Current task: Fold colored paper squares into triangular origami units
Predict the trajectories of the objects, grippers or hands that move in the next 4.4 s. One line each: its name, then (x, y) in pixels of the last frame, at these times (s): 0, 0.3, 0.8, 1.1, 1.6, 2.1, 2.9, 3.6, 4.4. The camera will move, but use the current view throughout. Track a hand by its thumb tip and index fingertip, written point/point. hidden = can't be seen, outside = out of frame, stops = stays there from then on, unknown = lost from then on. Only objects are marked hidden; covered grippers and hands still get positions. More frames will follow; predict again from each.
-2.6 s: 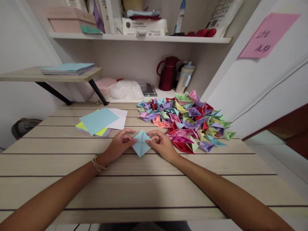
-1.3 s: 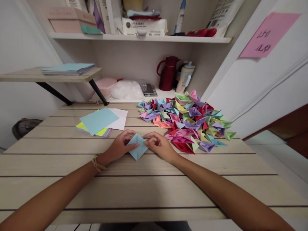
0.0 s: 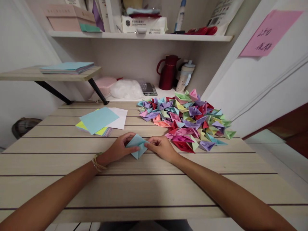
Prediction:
right hand: (145, 146)/(146, 148) (144, 148)/(145, 149) (144, 150)/(144, 150) (144, 150)/(145, 151) (143, 152)/(144, 151) (143, 152)/(145, 152) (143, 152)/(143, 151) (143, 152)/(143, 150) (144, 148)/(145, 150)

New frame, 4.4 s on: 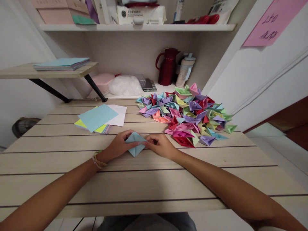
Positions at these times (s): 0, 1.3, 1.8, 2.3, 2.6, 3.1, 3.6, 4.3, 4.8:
light blue folded origami paper: (135, 144) (141, 135) (141, 134) (141, 134) (141, 134) (141, 134) (141, 137) (140, 142) (139, 142)
left hand: (140, 144)/(139, 138) (135, 136)/(133, 129) (137, 139)/(136, 130) (138, 141)/(136, 130) (135, 135)/(136, 129) (137, 137)/(137, 131) (139, 144)/(139, 133) (139, 142)/(140, 135) (139, 142)/(141, 136)
right hand: (144, 144)/(145, 146) (151, 135)/(148, 135) (148, 140)/(147, 133) (149, 138)/(147, 132) (150, 136)/(148, 131) (150, 134)/(147, 132) (148, 140)/(145, 136) (147, 145)/(144, 143) (147, 146)/(143, 144)

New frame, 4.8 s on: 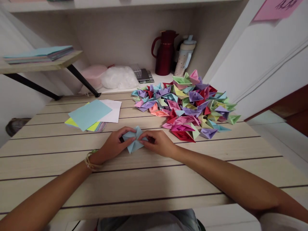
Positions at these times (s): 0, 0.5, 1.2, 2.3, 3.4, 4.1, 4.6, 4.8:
light blue folded origami paper: (134, 139) (137, 135) (137, 136) (142, 134) stops
right hand: (143, 143)/(139, 141) (143, 141)/(140, 133) (144, 139)/(141, 129) (145, 132)/(144, 127) (145, 133)/(143, 129) stops

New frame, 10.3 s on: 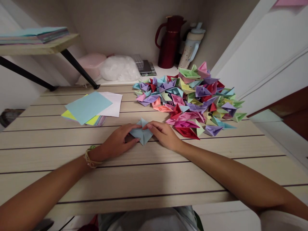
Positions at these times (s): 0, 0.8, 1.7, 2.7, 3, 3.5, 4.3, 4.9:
left hand: (138, 139)/(142, 128) (138, 139)/(142, 128) (139, 140)/(142, 128) (137, 137)/(140, 128) (138, 143)/(140, 127) (136, 134)/(136, 125) (132, 129)/(135, 128) (135, 138)/(137, 130)
right hand: (149, 127)/(143, 130) (147, 130)/(144, 131) (147, 131)/(144, 132) (145, 140)/(142, 127) (145, 136)/(142, 128) (146, 134)/(143, 122) (146, 134)/(144, 127) (146, 132)/(144, 127)

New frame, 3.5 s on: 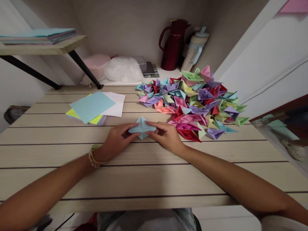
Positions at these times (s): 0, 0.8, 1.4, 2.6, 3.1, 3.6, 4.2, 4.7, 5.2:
light blue folded origami paper: (142, 128) (142, 128) (144, 131) (141, 126) (140, 131) (140, 133) (142, 131) (141, 128) (136, 126)
left hand: (139, 134)/(139, 125) (135, 129)/(138, 128) (138, 138)/(140, 130) (138, 135)/(137, 121) (138, 135)/(139, 129) (137, 135)/(141, 129) (135, 133)/(137, 130) (133, 130)/(135, 128) (132, 124)/(132, 119)
right hand: (148, 134)/(146, 122) (149, 134)/(146, 127) (149, 132)/(146, 128) (148, 133)/(146, 122) (150, 132)/(146, 129) (148, 134)/(144, 129) (146, 134)/(144, 129) (150, 129)/(145, 124) (147, 131)/(143, 123)

